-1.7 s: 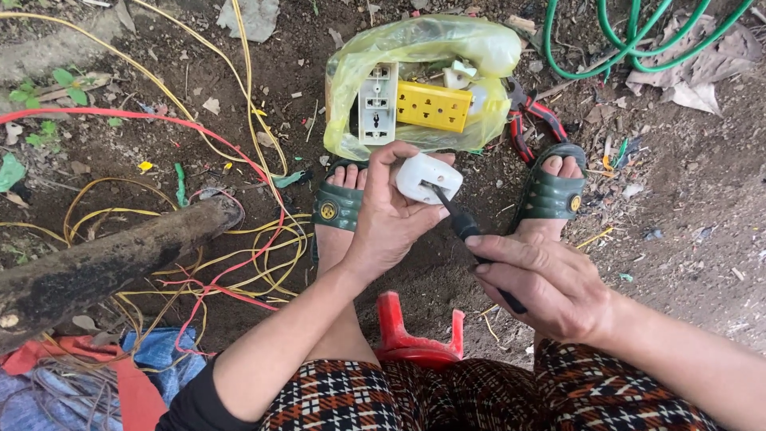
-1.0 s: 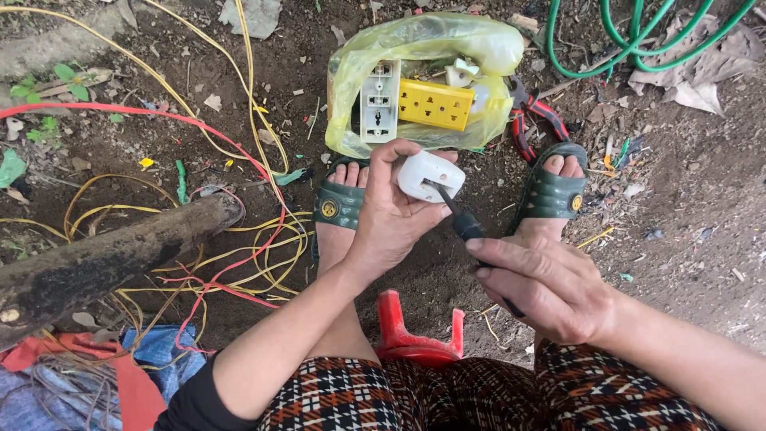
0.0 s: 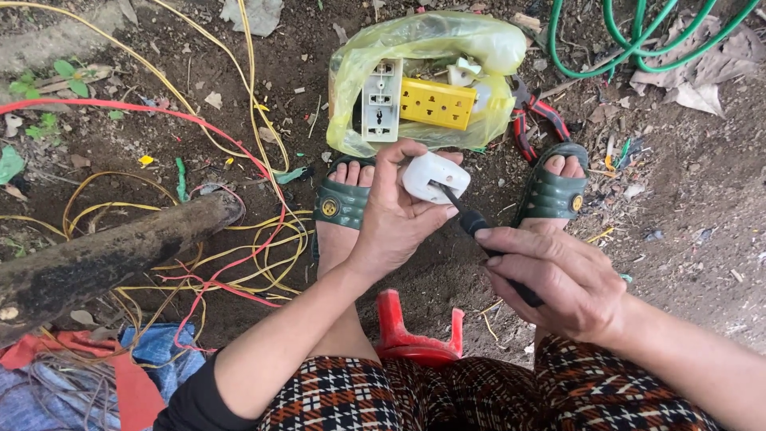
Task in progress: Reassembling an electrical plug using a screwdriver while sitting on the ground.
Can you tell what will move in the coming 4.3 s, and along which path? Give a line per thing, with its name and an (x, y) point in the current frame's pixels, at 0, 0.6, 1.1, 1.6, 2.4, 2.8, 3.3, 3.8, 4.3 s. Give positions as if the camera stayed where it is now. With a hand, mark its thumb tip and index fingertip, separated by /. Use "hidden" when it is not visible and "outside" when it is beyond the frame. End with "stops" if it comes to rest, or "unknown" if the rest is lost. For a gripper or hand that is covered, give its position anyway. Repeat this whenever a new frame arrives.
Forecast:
left hand: (455, 206)/(419, 149) (456, 205)/(421, 149) (457, 208)/(428, 151) (453, 220)/(426, 153) (452, 222)/(427, 154) (454, 224)/(429, 154) stops
right hand: (498, 264)/(492, 259) (498, 260)/(489, 264) (493, 255)/(484, 261) (497, 265)/(509, 264) (496, 264)/(505, 266) (495, 267)/(504, 269) (496, 266)/(507, 269) (496, 268)/(509, 271) (502, 266)/(514, 267)

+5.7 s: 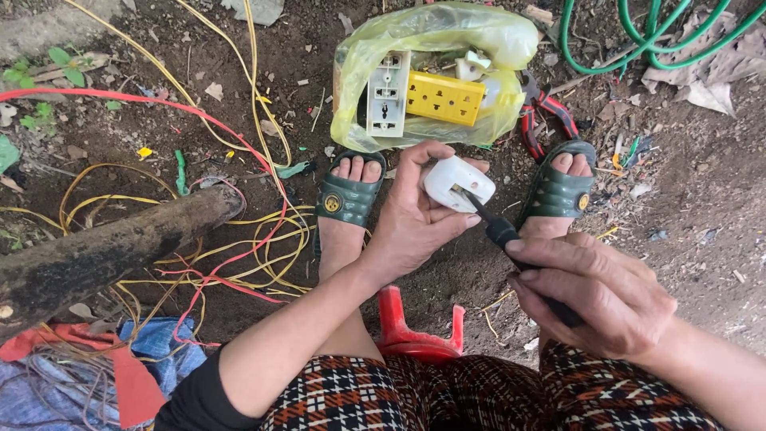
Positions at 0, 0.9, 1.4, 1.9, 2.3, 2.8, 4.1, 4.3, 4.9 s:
right hand: (522, 275)/(534, 274) (514, 271)/(523, 276) (516, 274)/(527, 274) (512, 278)/(521, 283) (515, 274)/(525, 278) (515, 276)/(527, 281) (519, 277)/(532, 278) stops

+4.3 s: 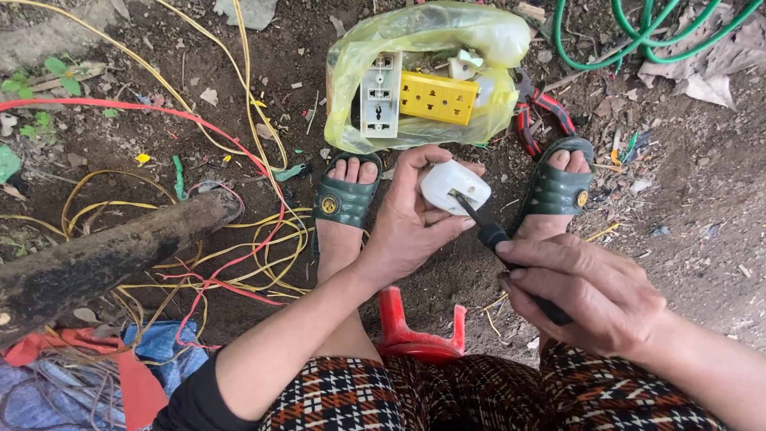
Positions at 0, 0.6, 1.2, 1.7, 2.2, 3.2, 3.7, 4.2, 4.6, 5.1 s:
right hand: (512, 272)/(521, 276) (514, 272)/(526, 273) (515, 279)/(530, 277) (514, 278)/(528, 278) (518, 275)/(534, 277) (514, 276)/(528, 279) (521, 274)/(537, 277) (522, 276)/(535, 282) (512, 275)/(525, 275) (522, 276)/(537, 279)

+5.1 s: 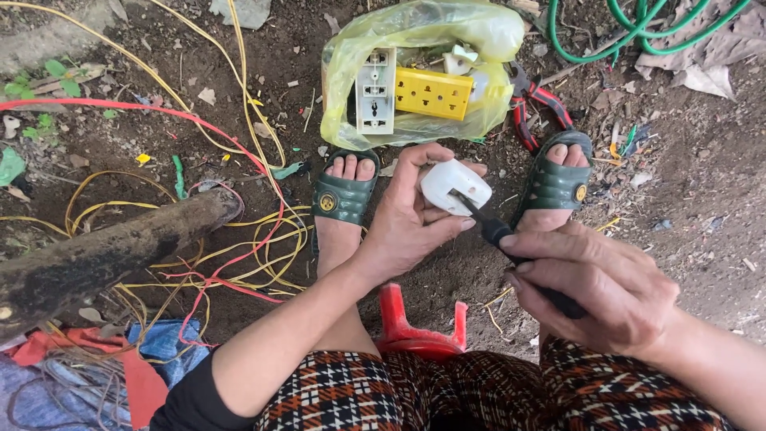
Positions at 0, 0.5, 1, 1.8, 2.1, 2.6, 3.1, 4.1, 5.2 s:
white electrical plug: (456, 187) (432, 252) outside outside (344, 394) outside outside outside outside
black-handled screwdriver: (510, 245) (563, 336) outside outside outside outside outside outside outside
left hand: (464, 229)/(447, 157) (429, 295)/(440, 214) outside/(495, 400) outside outside/(343, 344) outside outside outside/(585, 403) outside/(571, 396)
right hand: (517, 270)/(531, 272) (577, 372)/(618, 340) outside outside outside outside outside outside outside

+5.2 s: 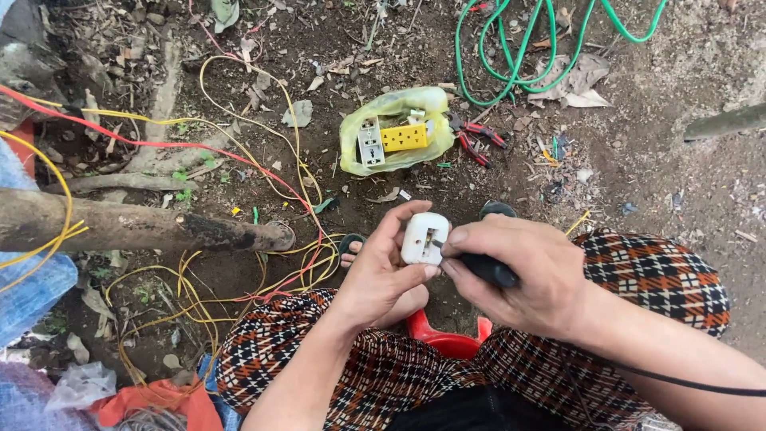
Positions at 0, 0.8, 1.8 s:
black-handled screwdriver: (478, 262) (468, 250) (461, 255)
right hand: (458, 259)/(451, 236) (449, 246)/(442, 224) (435, 252)/(440, 228)

